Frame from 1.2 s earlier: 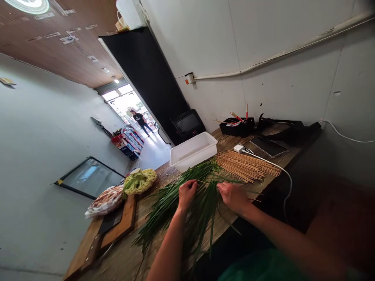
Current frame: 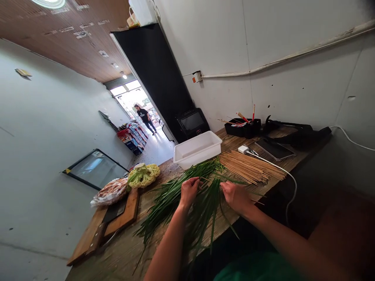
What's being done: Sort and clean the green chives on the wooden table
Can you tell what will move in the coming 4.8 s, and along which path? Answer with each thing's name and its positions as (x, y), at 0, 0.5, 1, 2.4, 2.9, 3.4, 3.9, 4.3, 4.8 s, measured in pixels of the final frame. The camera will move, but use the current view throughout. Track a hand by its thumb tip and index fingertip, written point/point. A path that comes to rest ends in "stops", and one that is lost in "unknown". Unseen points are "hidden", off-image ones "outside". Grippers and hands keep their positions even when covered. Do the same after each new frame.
single chive stalk: (200, 179) (201, 178) (201, 178) (200, 179) (203, 178) (202, 178) (202, 178) (203, 177) (211, 179)
left hand: (200, 179)/(201, 178) (200, 179)/(202, 177) (201, 179)/(203, 177) (199, 179)/(202, 179) (202, 178)/(204, 178) (200, 176)/(204, 178) (201, 176)/(204, 176) (201, 176)/(204, 176) (210, 182)/(214, 179)
right hand: (224, 187)/(223, 190) (223, 187)/(221, 188) (223, 186)/(221, 188) (225, 185)/(222, 183) stops

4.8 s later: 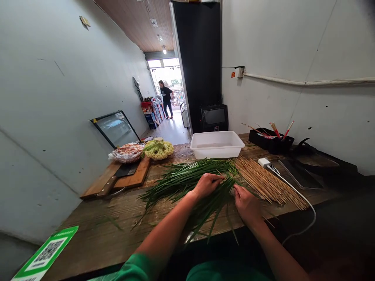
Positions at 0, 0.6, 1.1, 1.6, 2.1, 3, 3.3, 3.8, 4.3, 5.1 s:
left hand: (222, 181)/(226, 179) (212, 185)/(212, 185) (210, 187)/(212, 189) (212, 175)/(213, 175) (213, 172)/(215, 173) (211, 180)/(210, 180) (212, 176)/(213, 176) (213, 174)/(216, 172) (211, 174)/(215, 171) (215, 176)/(218, 176)

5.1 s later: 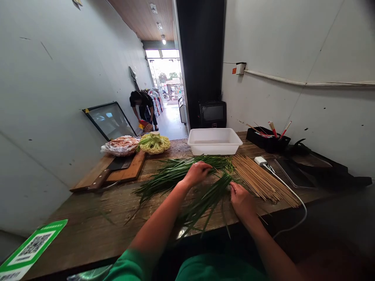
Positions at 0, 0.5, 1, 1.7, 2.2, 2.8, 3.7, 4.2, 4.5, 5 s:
single chive stalk: (212, 169) (209, 169) (211, 169) (211, 168) (212, 168) (221, 177) hidden hidden hidden hidden
left hand: (211, 172)/(214, 172) (209, 171)/(209, 171) (210, 170)/(211, 169) (210, 168)/(212, 168) (210, 168)/(212, 167) (218, 177)/(222, 175) (208, 171)/(211, 167) (207, 169)/(211, 166) (210, 169)/(212, 168) (210, 168)/(213, 168)

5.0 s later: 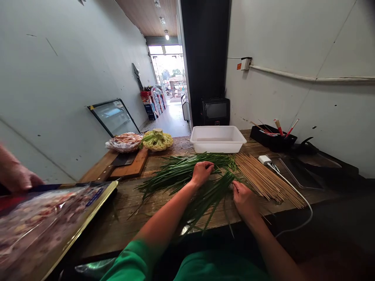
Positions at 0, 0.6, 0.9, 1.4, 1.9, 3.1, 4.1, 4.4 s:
left hand: (213, 166)/(215, 166) (220, 174)/(223, 173) (211, 171)/(213, 171) (215, 173)/(214, 176) (214, 167)/(216, 166) (216, 170)/(218, 171) (210, 169)/(210, 171) (212, 167)/(214, 168)

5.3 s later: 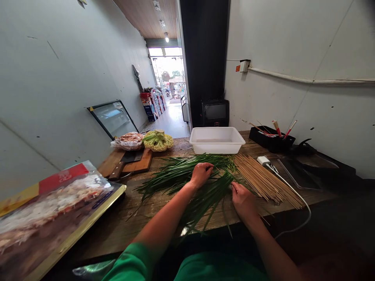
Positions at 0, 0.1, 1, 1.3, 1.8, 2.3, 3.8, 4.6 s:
left hand: (212, 168)/(215, 167) (212, 168)/(215, 167) (209, 174)/(209, 174) (210, 174)/(209, 176) (212, 168)/(214, 166) (209, 168)/(213, 165) (212, 171)/(212, 172) (210, 169)/(214, 167)

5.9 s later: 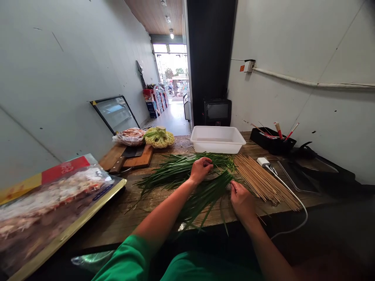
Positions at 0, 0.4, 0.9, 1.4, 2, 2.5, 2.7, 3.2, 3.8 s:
single chive stalk: hidden hidden (206, 155) (192, 139) (209, 161) (214, 166) (214, 167) (214, 166) (220, 171)
left hand: (212, 166)/(212, 162) (211, 167)/(211, 167) (207, 157)/(207, 156) (190, 141)/(191, 139) (209, 162)/(211, 164) (215, 166)/(216, 169) (214, 165)/(216, 168) (214, 166)/(215, 170) (218, 173)/(222, 176)

